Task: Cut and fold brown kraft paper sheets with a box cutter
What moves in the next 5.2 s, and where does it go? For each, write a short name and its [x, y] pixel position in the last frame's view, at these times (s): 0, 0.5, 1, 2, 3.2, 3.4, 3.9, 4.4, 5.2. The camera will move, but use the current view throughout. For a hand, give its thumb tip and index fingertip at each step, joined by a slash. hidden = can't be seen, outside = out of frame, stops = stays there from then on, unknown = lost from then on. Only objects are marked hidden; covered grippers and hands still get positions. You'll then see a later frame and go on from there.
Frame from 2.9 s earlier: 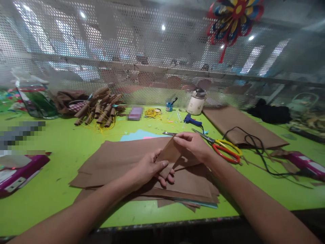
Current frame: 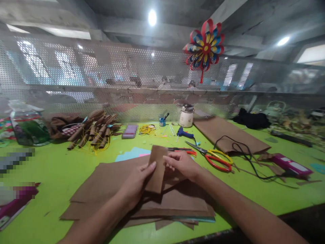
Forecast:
small folded brown kraft paper: [156, 169] [152, 160] [148, 159] [146, 160] [144, 158] [145, 158] [146, 159] [150, 160] [145, 158]
orange box cutter: [182, 150] [182, 150] [182, 150] [178, 147] [178, 159] [178, 159] [178, 159] [172, 170] [165, 170]
left hand: [160, 163]/[166, 167] [155, 159]/[159, 161] [152, 158]/[155, 157] [146, 158]/[151, 158] [145, 157]/[147, 154] [145, 157]/[147, 154] [146, 157]/[148, 154] [150, 159]/[155, 156] [145, 158]/[149, 156]
right hand: [163, 159]/[164, 166] [153, 175]/[164, 191] [162, 163]/[164, 168] [187, 154]/[182, 145] [188, 167]/[180, 162] [187, 167]/[179, 162] [186, 167]/[178, 163] [178, 176]/[171, 172] [174, 176]/[169, 169]

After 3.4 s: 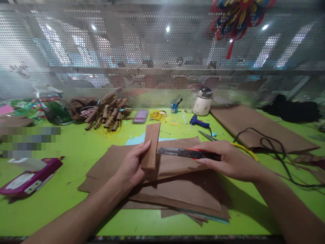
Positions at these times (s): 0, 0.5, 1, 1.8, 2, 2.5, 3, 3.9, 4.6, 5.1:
small folded brown kraft paper: [151, 146] [153, 146] [157, 147] [152, 145] [149, 144] [153, 145] [155, 147] [157, 148] [156, 148] [157, 152]
orange box cutter: [190, 154] [190, 154] [181, 164] [173, 163] [171, 162] [171, 163] [171, 166] [172, 167] [172, 168] [183, 145]
left hand: [152, 144]/[154, 142] [153, 144]/[155, 142] [158, 146]/[162, 144] [152, 145]/[156, 144] [149, 143]/[154, 142] [153, 144]/[158, 143] [155, 146]/[160, 144] [156, 147]/[161, 145] [156, 148]/[161, 146] [159, 150]/[163, 148]
right hand: [199, 161]/[189, 154] [198, 160]/[189, 155] [186, 168]/[179, 162] [183, 167]/[177, 159] [183, 167]/[177, 159] [181, 167]/[177, 160] [180, 169]/[177, 162] [180, 170]/[177, 163] [183, 171]/[180, 165] [194, 153]/[191, 148]

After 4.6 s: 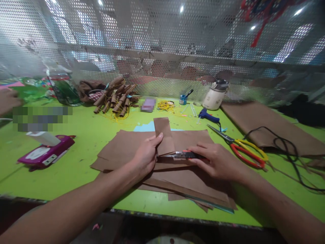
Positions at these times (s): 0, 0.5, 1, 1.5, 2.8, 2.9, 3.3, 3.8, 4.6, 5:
small folded brown kraft paper: [165, 136] [166, 139] [162, 140] [163, 144] [178, 151] [178, 152] [177, 152] [179, 157] stops
orange box cutter: [185, 155] [200, 134] [212, 133] [212, 134] [206, 136] [206, 137] [208, 135] [209, 136] [206, 137] [218, 128]
left hand: [165, 136]/[170, 134] [167, 138]/[172, 137] [162, 136]/[166, 140] [161, 138]/[165, 142] [183, 147]/[183, 156] [183, 148]/[182, 157] [182, 148]/[182, 154] [185, 151]/[186, 160] [185, 153]/[189, 159] [187, 153]/[188, 160]
right hand: [191, 160]/[187, 155] [205, 144]/[201, 139] [212, 136]/[207, 132] [210, 139]/[209, 130] [203, 139]/[204, 130] [202, 140]/[203, 131] [204, 138]/[206, 129] [205, 140]/[205, 133] [203, 139]/[206, 135] [216, 129]/[222, 136]

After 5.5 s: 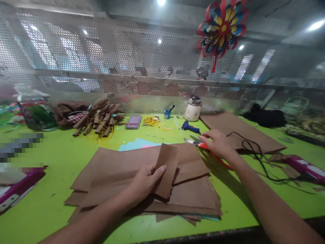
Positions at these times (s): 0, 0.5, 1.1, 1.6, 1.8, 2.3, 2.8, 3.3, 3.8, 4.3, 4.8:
small folded brown kraft paper: [166, 171] [171, 174] [168, 170] [167, 171] [168, 170] [171, 171] [182, 150] [194, 144] [213, 172] [237, 209] [245, 217]
orange box cutter: [203, 145] [217, 156] stops
long brown kraft paper sheet: [139, 167] [139, 167] [139, 167] [139, 167] [139, 167] [139, 167] [139, 167] [139, 167] [139, 167] [139, 167] [151, 173]
left hand: [170, 168]/[172, 172] [173, 173]/[176, 172] [169, 166]/[172, 165] [170, 165]/[174, 166] [171, 166]/[174, 164] [172, 170]/[171, 158] [167, 199]/[168, 170] [165, 211]/[171, 176] [161, 195]/[175, 179] [165, 211]/[177, 183] [166, 194]/[173, 188]
right hand: [199, 137]/[200, 139] [179, 153]/[180, 160] [179, 150]/[175, 145] [176, 161]/[172, 145] [176, 159]/[172, 148] [179, 161]/[174, 142] [192, 147]/[189, 142] [206, 141]/[204, 139] unknown

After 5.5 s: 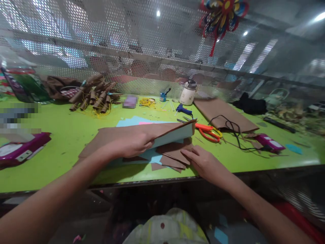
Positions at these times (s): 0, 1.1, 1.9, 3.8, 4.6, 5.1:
long brown kraft paper sheet: [142, 134] [145, 137] [141, 137] [156, 118] [168, 130] [168, 131]
stack of brown kraft paper sheets: [140, 142] [143, 149] [142, 145] stops
left hand: [156, 143]/[157, 147] [159, 161]/[164, 149] [147, 157]/[154, 151] unknown
right hand: [192, 158]/[182, 152] [206, 153]/[198, 153] [180, 142]/[180, 147] [199, 124]/[196, 121] [179, 158]/[178, 161] [156, 163]/[158, 164]

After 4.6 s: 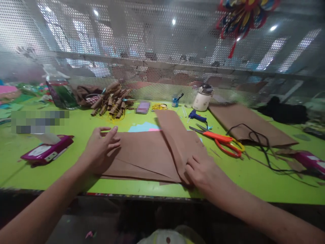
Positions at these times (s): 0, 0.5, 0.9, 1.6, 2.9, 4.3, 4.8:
long brown kraft paper sheet: [179, 141] [179, 142] [174, 149] [165, 158] [164, 168] stops
right hand: [190, 172]/[190, 176] [165, 176]/[167, 176] [158, 192]/[158, 191] [161, 172]/[160, 173] [178, 126]/[183, 131] [179, 126]/[185, 131] [178, 131]/[182, 134]

